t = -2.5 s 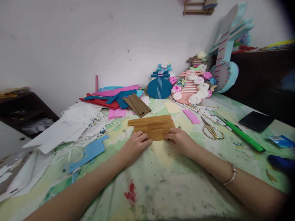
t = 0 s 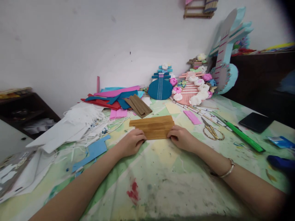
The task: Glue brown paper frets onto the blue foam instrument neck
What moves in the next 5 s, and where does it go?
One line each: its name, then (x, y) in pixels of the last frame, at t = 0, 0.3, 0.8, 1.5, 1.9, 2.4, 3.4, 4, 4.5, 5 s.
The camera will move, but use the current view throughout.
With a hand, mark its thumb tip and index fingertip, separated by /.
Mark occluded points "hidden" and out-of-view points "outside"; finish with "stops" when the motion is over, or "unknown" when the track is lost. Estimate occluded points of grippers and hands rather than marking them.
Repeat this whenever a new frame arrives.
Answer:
left hand: (143, 139)/(147, 142) (144, 139)/(145, 142) (140, 136)/(142, 137) (140, 138)/(142, 141) (137, 137)/(138, 139) (137, 135)/(138, 133) (137, 135)/(138, 136) (136, 135)/(138, 136) (140, 134)/(140, 137) (135, 135)/(136, 135)
right hand: (173, 136)/(168, 140) (170, 136)/(170, 140) (173, 134)/(173, 137) (175, 135)/(170, 138) (173, 134)/(172, 137) (174, 133)/(174, 134) (173, 132)/(174, 134) (174, 132)/(171, 134) (174, 132)/(173, 134) (175, 132)/(174, 133)

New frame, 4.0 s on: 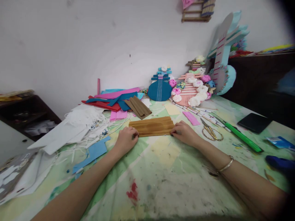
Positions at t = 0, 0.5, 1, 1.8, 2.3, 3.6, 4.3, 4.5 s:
folded brown paper sheet: (153, 126) (153, 126) (153, 126) (153, 126) (153, 126) (161, 127) (177, 149) (176, 149)
left hand: (136, 136)/(138, 137) (139, 135)/(139, 138) (135, 136)/(136, 136) (138, 135)/(140, 138) (136, 134)/(136, 135) (143, 130)/(144, 135) (153, 138)/(152, 141) (153, 139)/(153, 143)
right hand: (173, 133)/(171, 134) (173, 132)/(172, 134) (174, 133)/(173, 134) (173, 133)/(171, 134) (173, 132)/(174, 133) (180, 133)/(181, 136) (185, 179)/(178, 182) (185, 183)/(178, 183)

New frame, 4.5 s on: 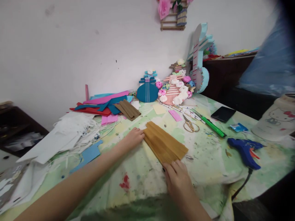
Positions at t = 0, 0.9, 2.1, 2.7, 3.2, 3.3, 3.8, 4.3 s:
blue hot glue gun: (245, 149) (245, 149) (216, 154) (190, 145) (181, 143) (180, 142) (174, 141) (162, 131)
left hand: (143, 138)/(142, 141) (154, 151)/(146, 137) (155, 151)/(148, 141) (157, 151)/(151, 145) (160, 154)/(151, 143) (160, 154)/(151, 143) (161, 157)/(151, 141) (162, 157)/(153, 144)
right hand: (168, 168)/(162, 170) (230, 156)/(230, 153) (216, 169)/(225, 159) (192, 162)/(194, 150) (179, 148)/(185, 140) (176, 148)/(181, 141) (172, 146)/(174, 142) (159, 134)/(160, 130)

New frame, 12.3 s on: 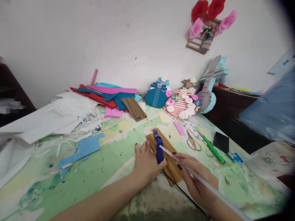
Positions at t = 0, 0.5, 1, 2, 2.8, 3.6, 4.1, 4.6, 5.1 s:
long translucent glue stick: (203, 182) (195, 181) (198, 178) (197, 166) (198, 160) (195, 165) (197, 163) (188, 171) (196, 177)
left hand: (166, 158)/(160, 146) (166, 158)/(159, 148) (167, 159)/(159, 148) (167, 160)/(160, 148) (167, 160)/(159, 149) (166, 161)/(160, 148) (167, 161)/(160, 148) (167, 163)/(161, 149) (169, 165)/(160, 149)
right hand: (182, 166)/(177, 161) (180, 163)/(174, 159) (176, 157)/(178, 156) (174, 151)/(176, 148) (173, 148)/(176, 149) (176, 153)/(176, 152) (175, 150)/(177, 153) (169, 155)/(176, 151) (161, 149)/(164, 150)

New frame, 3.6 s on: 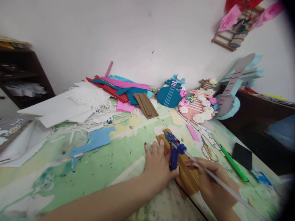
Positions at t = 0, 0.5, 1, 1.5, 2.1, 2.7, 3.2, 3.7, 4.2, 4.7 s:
blue hot glue gun: (175, 147) (176, 148) (178, 150) (177, 149) (213, 148) (187, 147) (184, 149) (178, 149) stops
long translucent glue stick: (222, 184) (226, 182) (211, 188) (220, 197) outside (235, 171) (236, 172) (234, 167) (232, 167) (234, 170)
left hand: (179, 168)/(172, 152) (180, 168)/(172, 152) (180, 170)/(173, 153) (182, 173)/(172, 153) (168, 160)/(170, 163) (176, 179)/(175, 181) (170, 170)/(173, 179) (171, 168)/(172, 176) stops
right hand: (197, 163)/(196, 162) (195, 160)/(197, 163) (187, 164)/(195, 160) (176, 154)/(178, 156) (208, 151)/(205, 151) (185, 149)/(181, 146) (180, 151)/(177, 150) (176, 154)/(176, 156) (174, 154)/(174, 155) (175, 155)/(176, 157)

